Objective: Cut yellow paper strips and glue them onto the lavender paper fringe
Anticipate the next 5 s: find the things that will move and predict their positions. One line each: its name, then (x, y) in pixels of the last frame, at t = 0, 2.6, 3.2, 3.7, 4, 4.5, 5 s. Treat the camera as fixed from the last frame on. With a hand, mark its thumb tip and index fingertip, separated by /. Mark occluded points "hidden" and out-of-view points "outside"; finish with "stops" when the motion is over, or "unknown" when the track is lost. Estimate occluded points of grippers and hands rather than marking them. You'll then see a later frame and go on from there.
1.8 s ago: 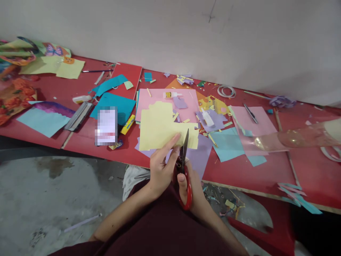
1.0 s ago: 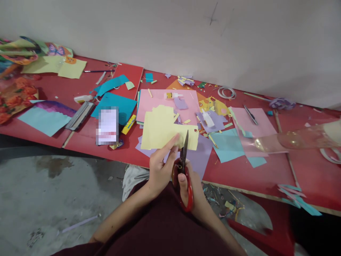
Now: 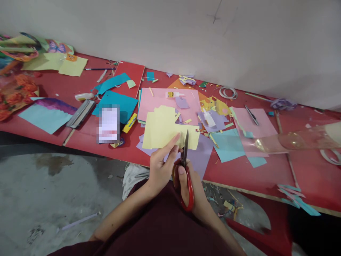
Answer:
notched yellow paper sheet: (167, 131) (172, 123) (172, 124) stops
left hand: (177, 147)/(180, 135) (170, 146)/(181, 131) (171, 146)/(183, 132) (169, 147)/(182, 132) stops

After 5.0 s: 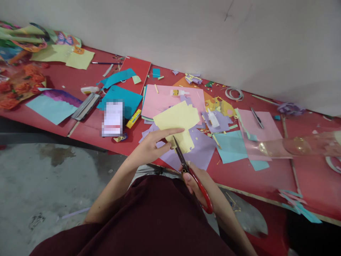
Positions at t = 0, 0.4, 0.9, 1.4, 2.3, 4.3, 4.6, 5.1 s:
left hand: (171, 145)/(186, 132) (171, 145)/(186, 133) (172, 145)/(184, 131) (173, 144)/(183, 130) (172, 136)/(173, 127) (175, 142)/(178, 129) stops

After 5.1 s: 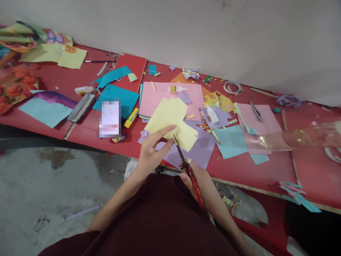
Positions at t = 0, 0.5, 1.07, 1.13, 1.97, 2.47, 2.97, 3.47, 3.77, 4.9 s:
red-handled scissors: (185, 165) (185, 163) (184, 164) (184, 164) (185, 164) (183, 164) (183, 163) (182, 164) (182, 163) (188, 156)
notched yellow paper sheet: (170, 121) (170, 121) (168, 122) (168, 123) (169, 124) (166, 125) (165, 125) (165, 125) (164, 126) (162, 116)
left hand: (174, 141)/(176, 127) (175, 143)/(174, 127) (175, 142)/(169, 127) (176, 143)/(169, 127) (174, 142)/(170, 128) (171, 138)/(167, 125) (171, 140)/(167, 125) (172, 140)/(166, 126) (174, 142)/(166, 127) (166, 126)/(161, 115)
right hand: (179, 171)/(179, 167) (180, 169)/(182, 165) (179, 168)/(180, 166) (179, 168)/(180, 166) (180, 169)/(176, 167) (178, 170)/(177, 165) (179, 166)/(180, 162) (177, 167)/(177, 165) (177, 167)/(175, 163) (183, 160)/(178, 157)

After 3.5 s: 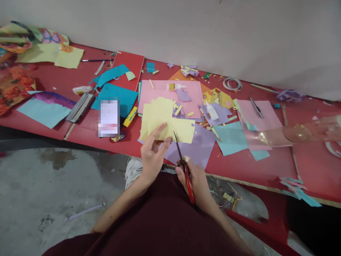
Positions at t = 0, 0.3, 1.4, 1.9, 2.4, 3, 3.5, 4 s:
red-handled scissors: (182, 162) (181, 161) (188, 153) (204, 147) (202, 147) (199, 147) (208, 143) (188, 154)
notched yellow paper sheet: (164, 123) (163, 124) (161, 114) (165, 120) stops
tiny yellow paper cutout: hidden hidden (180, 138) hidden hidden hidden (186, 139) (184, 131)
left hand: (171, 138)/(165, 124) (173, 140)/(165, 125) (165, 124)/(160, 113) (180, 141)/(180, 139) (180, 140)/(181, 141) (189, 138)/(183, 138) (186, 141)/(183, 138) (183, 131)/(179, 130)
right hand: (177, 165)/(177, 163) (177, 164)/(175, 161) (183, 158)/(178, 155) (198, 150)/(194, 149) unknown

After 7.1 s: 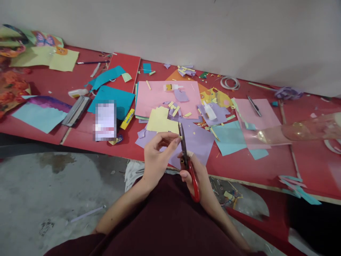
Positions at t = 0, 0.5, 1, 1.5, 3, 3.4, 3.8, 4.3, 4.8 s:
red-handled scissors: (186, 158) (186, 157) (195, 151) (183, 158) stops
left hand: (180, 138)/(178, 137) (178, 138)/(178, 137) (176, 136)/(174, 136) (178, 138)/(176, 137) (184, 141)/(180, 144) (183, 141)/(181, 143) (181, 140)/(179, 139) stops
right hand: (181, 173)/(178, 159) (179, 169)/(179, 158) (204, 166)/(186, 151) (179, 175)/(174, 156) (182, 173)/(175, 154) (181, 172)/(175, 155) (180, 173)/(176, 157) (181, 180)/(176, 159) (180, 182)/(176, 160)

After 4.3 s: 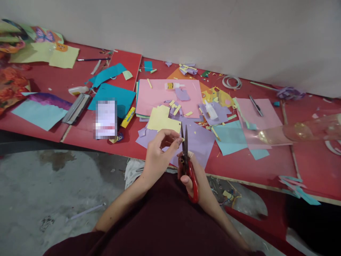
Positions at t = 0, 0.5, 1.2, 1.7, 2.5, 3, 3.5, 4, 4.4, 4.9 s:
red-handled scissors: (185, 159) (185, 160) (185, 159) (185, 159) (185, 157) (195, 153) (199, 146) (204, 144) (205, 147) (197, 149)
tiny yellow paper cutout: (183, 139) (182, 140) (182, 140) (180, 139) (176, 139) (179, 142) (184, 146) (187, 148) (187, 149) hidden
left hand: (181, 138)/(178, 138) (181, 140)/(180, 139) (181, 140)/(181, 140) (178, 139)/(180, 139) (175, 139)/(176, 139) (179, 141)/(180, 140) (183, 145)/(185, 145) (184, 148)/(189, 147) (183, 150)/(188, 148) (177, 153)/(184, 146)

